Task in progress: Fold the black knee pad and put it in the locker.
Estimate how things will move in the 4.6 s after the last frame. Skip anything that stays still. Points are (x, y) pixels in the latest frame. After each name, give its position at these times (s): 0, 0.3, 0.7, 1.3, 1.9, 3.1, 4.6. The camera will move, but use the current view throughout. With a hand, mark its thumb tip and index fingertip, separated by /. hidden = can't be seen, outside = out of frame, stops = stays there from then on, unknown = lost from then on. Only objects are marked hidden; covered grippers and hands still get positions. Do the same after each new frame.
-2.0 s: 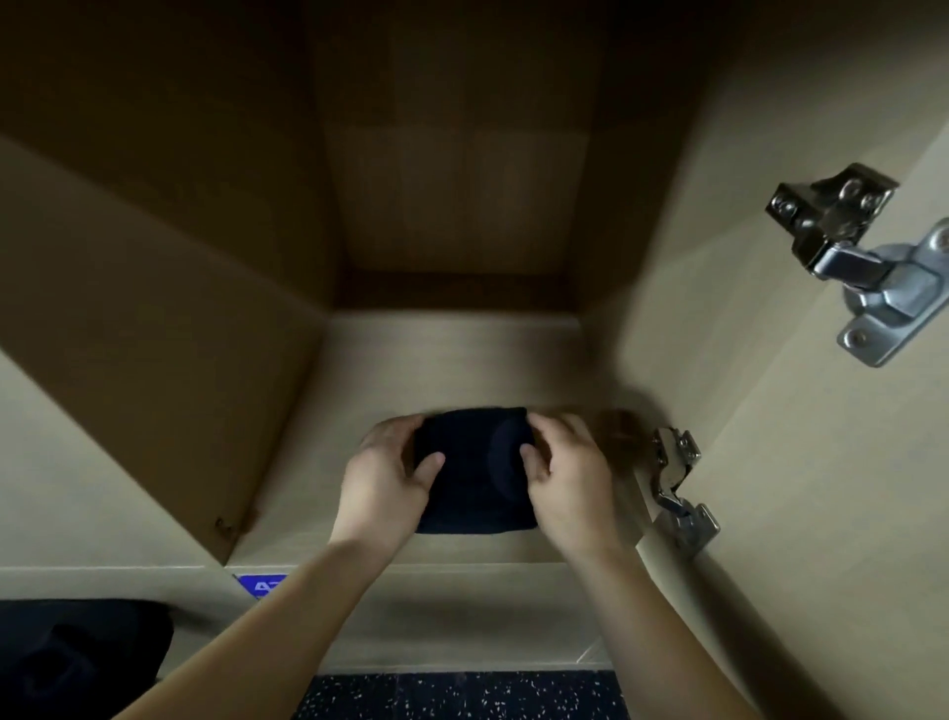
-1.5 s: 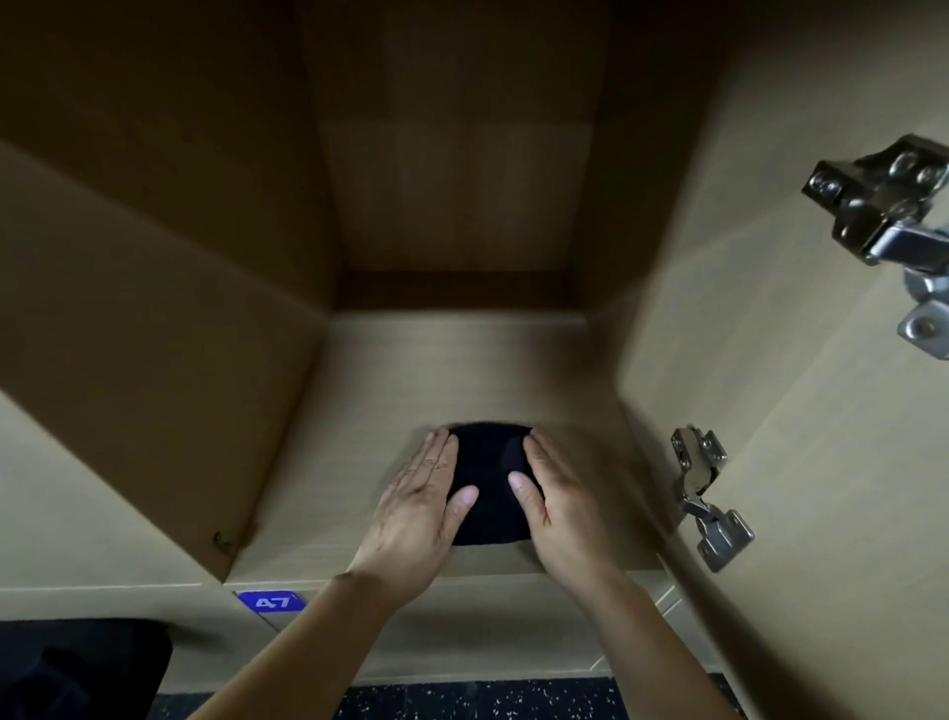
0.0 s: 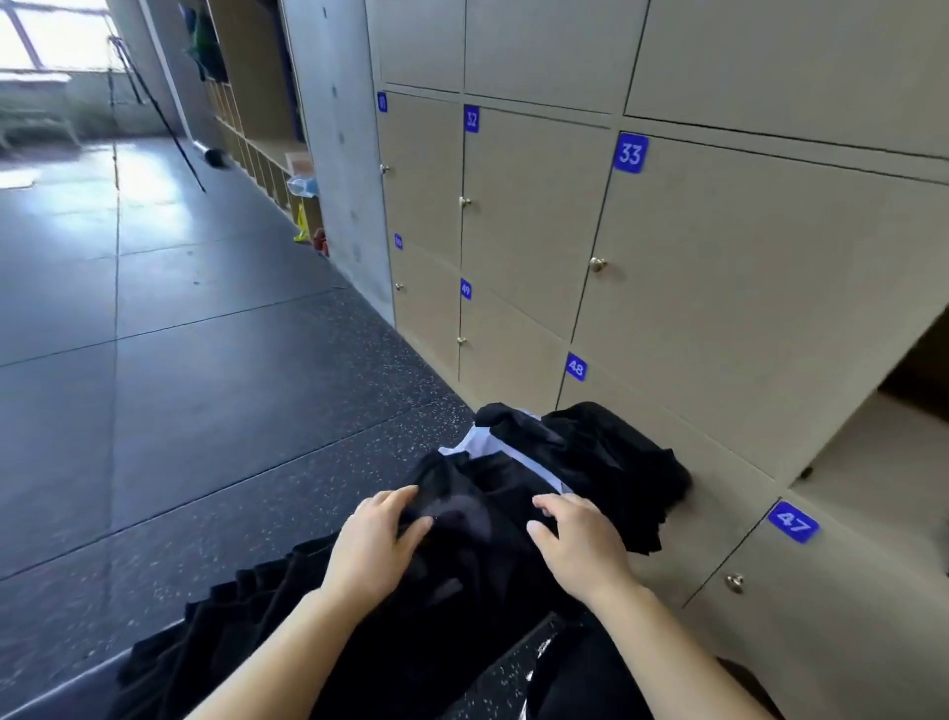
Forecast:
black knee pad: (472, 527) (445, 512) (428, 510) (467, 465) (703, 360) (946, 342) outside
left hand: (430, 519)/(414, 486) (421, 493)/(403, 463) (417, 490)/(400, 464) (438, 416)/(428, 415) (663, 271)/(671, 285) (904, 242)/(887, 271) outside
right hand: (530, 515)/(532, 491) (462, 483)/(464, 464) (439, 480)/(441, 449) (476, 411)/(471, 415) (753, 236)/(741, 242) outside outside

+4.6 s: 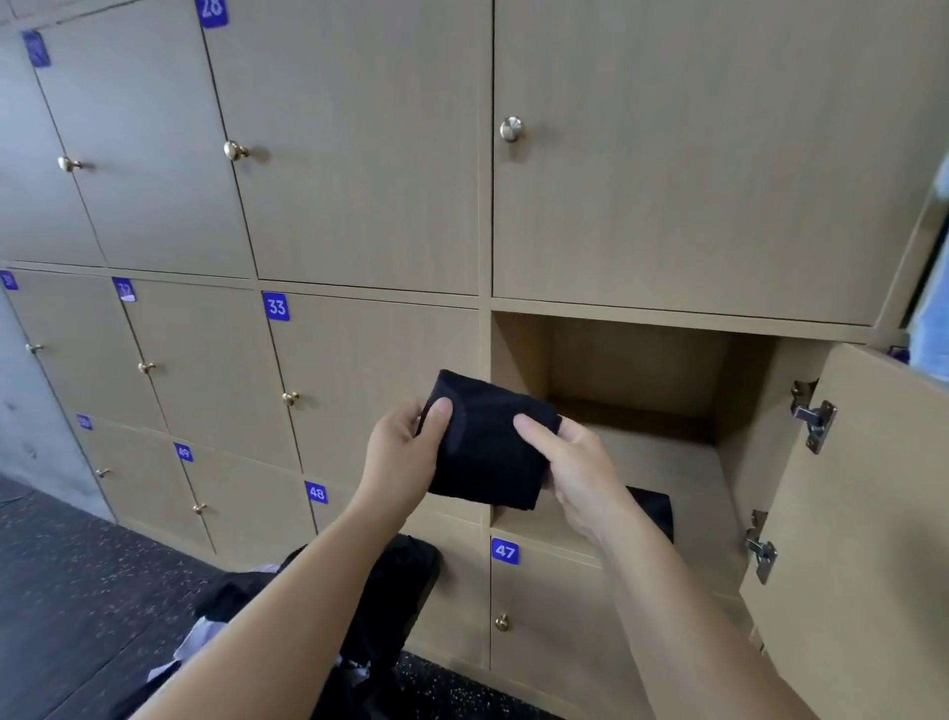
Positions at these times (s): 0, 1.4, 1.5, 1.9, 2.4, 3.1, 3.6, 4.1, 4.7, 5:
black knee pad: (486, 442) (637, 503) (637, 500) (634, 515) stops
left hand: (443, 397)/(455, 420) (607, 481)/(607, 493) (611, 475)/(610, 486) (608, 491)/(609, 496) (629, 505)/(623, 475) (604, 480)/(600, 452) (429, 519)/(418, 487) (214, 670)/(201, 638) (197, 607)/(184, 606) (202, 616)/(212, 617)
right hand: (516, 414)/(511, 410) (673, 495)/(675, 498) (671, 488)/(672, 491) (665, 503)/(667, 504) (657, 515)/(658, 491) (646, 491)/(651, 472) (487, 504)/(494, 473) (319, 630)/(322, 597) (265, 562)/(262, 563) (250, 567)/(251, 568)

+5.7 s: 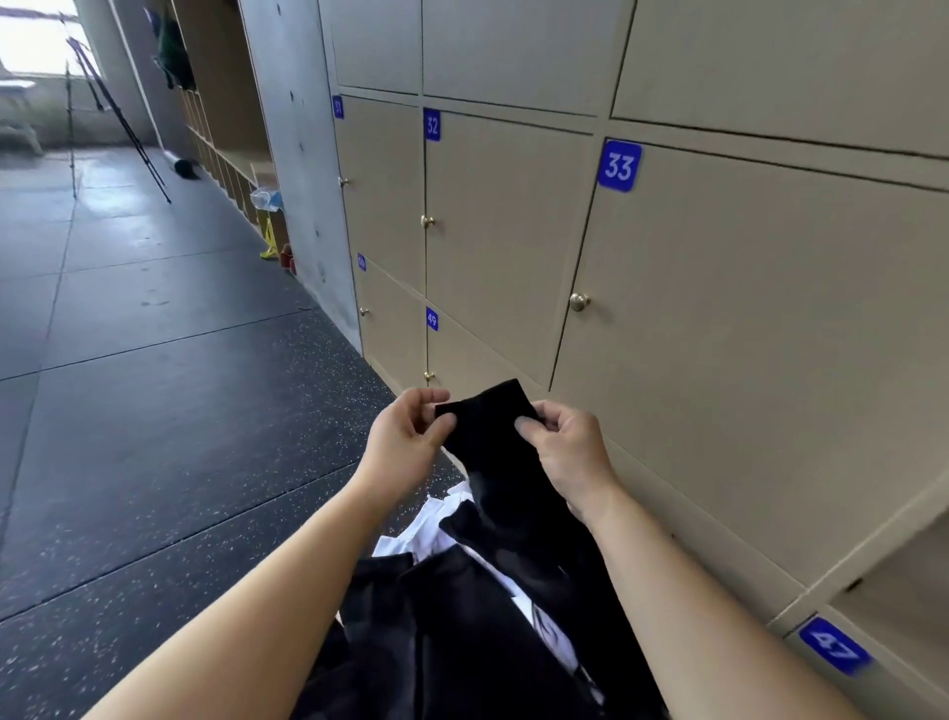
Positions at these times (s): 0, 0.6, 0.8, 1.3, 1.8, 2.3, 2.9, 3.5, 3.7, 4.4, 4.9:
black knee pad: (507, 472) (697, 443) (853, 443) outside hidden outside outside outside outside outside outside
left hand: (447, 418)/(449, 401) (640, 366)/(647, 372) (746, 286)/(743, 301) (890, 380)/(867, 373) outside outside/(911, 432) outside outside outside outside outside
right hand: (515, 424)/(503, 423) (768, 303)/(733, 293) (892, 370)/(816, 360) outside unknown

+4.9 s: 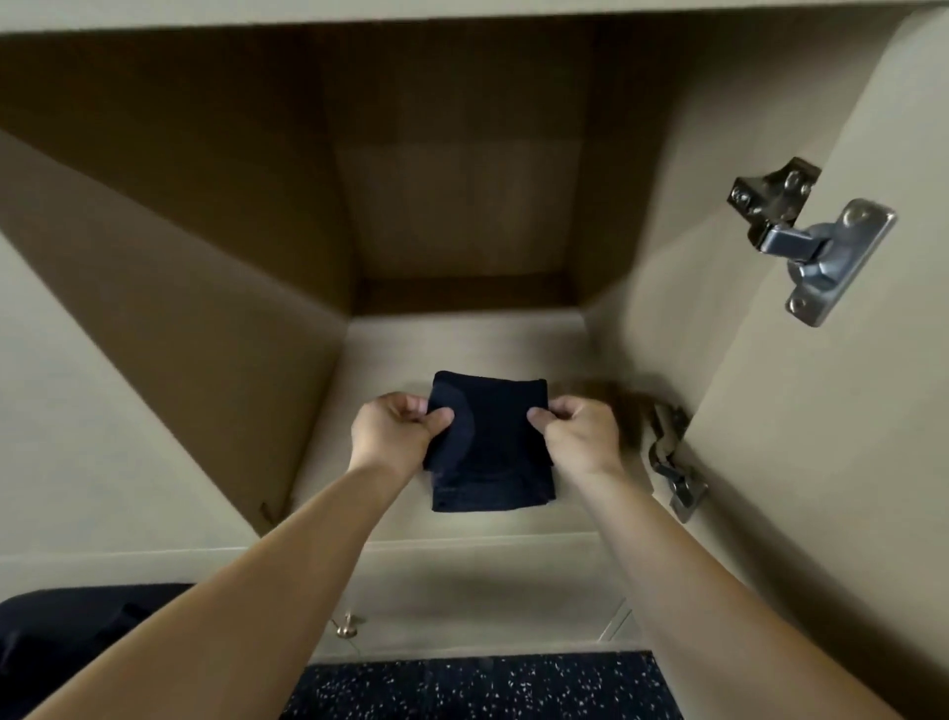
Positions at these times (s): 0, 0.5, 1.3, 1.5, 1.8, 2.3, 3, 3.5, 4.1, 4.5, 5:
black knee pad: (488, 428) (493, 440) (500, 457) stops
left hand: (448, 413)/(436, 421) (446, 429)/(443, 403) (451, 448)/(433, 396) (405, 449)/(380, 388) (49, 625)/(18, 511) unknown
right hand: (529, 408)/(531, 416) (539, 416)/(548, 383) (515, 425)/(524, 386) (452, 414)/(466, 363) (182, 525)/(233, 403) outside outside outside outside unknown

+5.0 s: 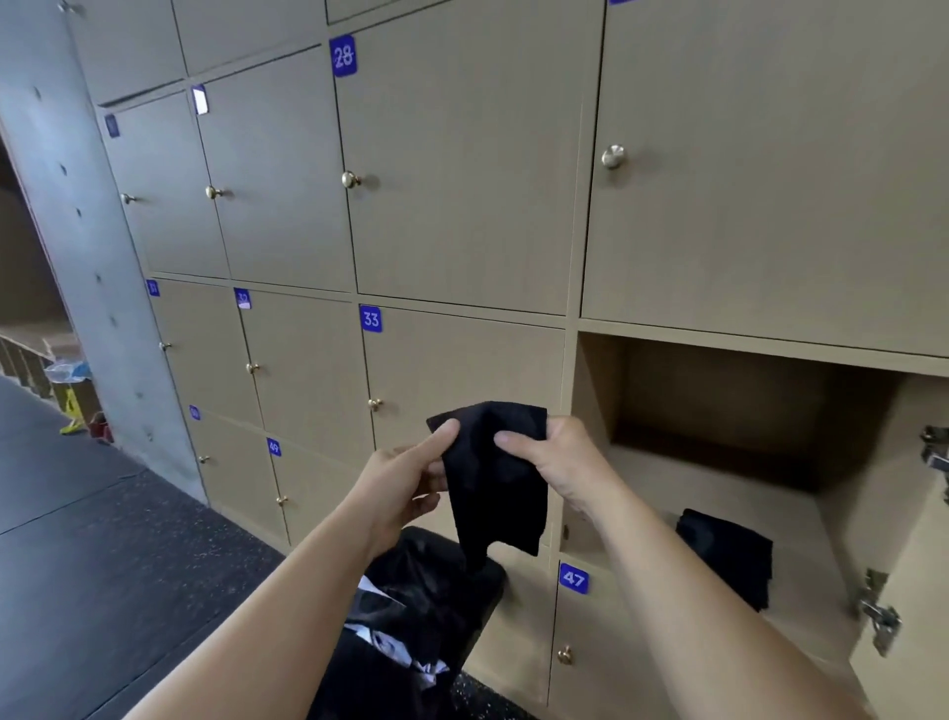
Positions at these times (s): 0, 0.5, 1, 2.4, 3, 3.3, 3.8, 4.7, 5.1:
black knee pad: (494, 475) (508, 486) (522, 460) (536, 479) (588, 505) (624, 520) (682, 581) (717, 552) (719, 565)
left hand: (461, 420)/(458, 456) (458, 420)/(456, 453) (480, 411)/(466, 443) (517, 427)/(507, 438) (564, 442)/(552, 471) (601, 484)/(591, 525) (649, 537)/(648, 569) (696, 518)/(692, 520) (710, 532)/(710, 501)
right hand: (496, 434)/(490, 423) (537, 451)/(533, 448) (553, 407)/(566, 427) (557, 427)/(549, 441) (637, 452)/(652, 497) (679, 468)/(681, 509) (735, 583)/(737, 610) (767, 537)/(769, 554) (766, 556)/(753, 520)

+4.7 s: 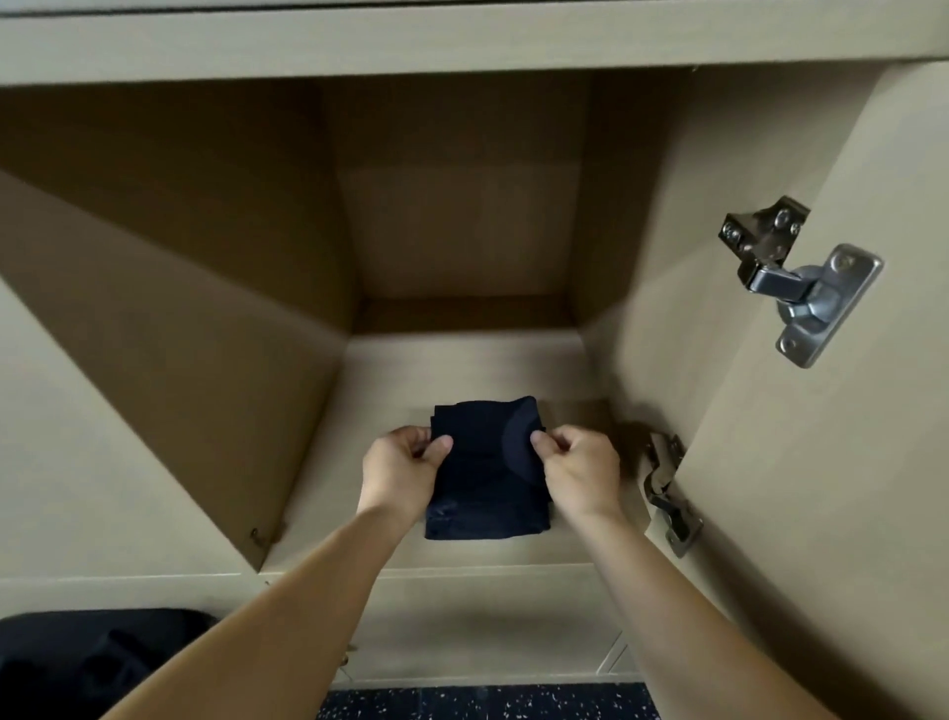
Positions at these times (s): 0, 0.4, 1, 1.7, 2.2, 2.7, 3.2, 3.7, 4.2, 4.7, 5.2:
left hand: (447, 437)/(444, 439) (466, 454)/(461, 404) (454, 469)/(440, 420) outside unknown
right hand: (536, 431)/(540, 459) (538, 460)/(517, 410) (532, 460)/(528, 413) outside/(70, 617) outside outside outside outside unknown

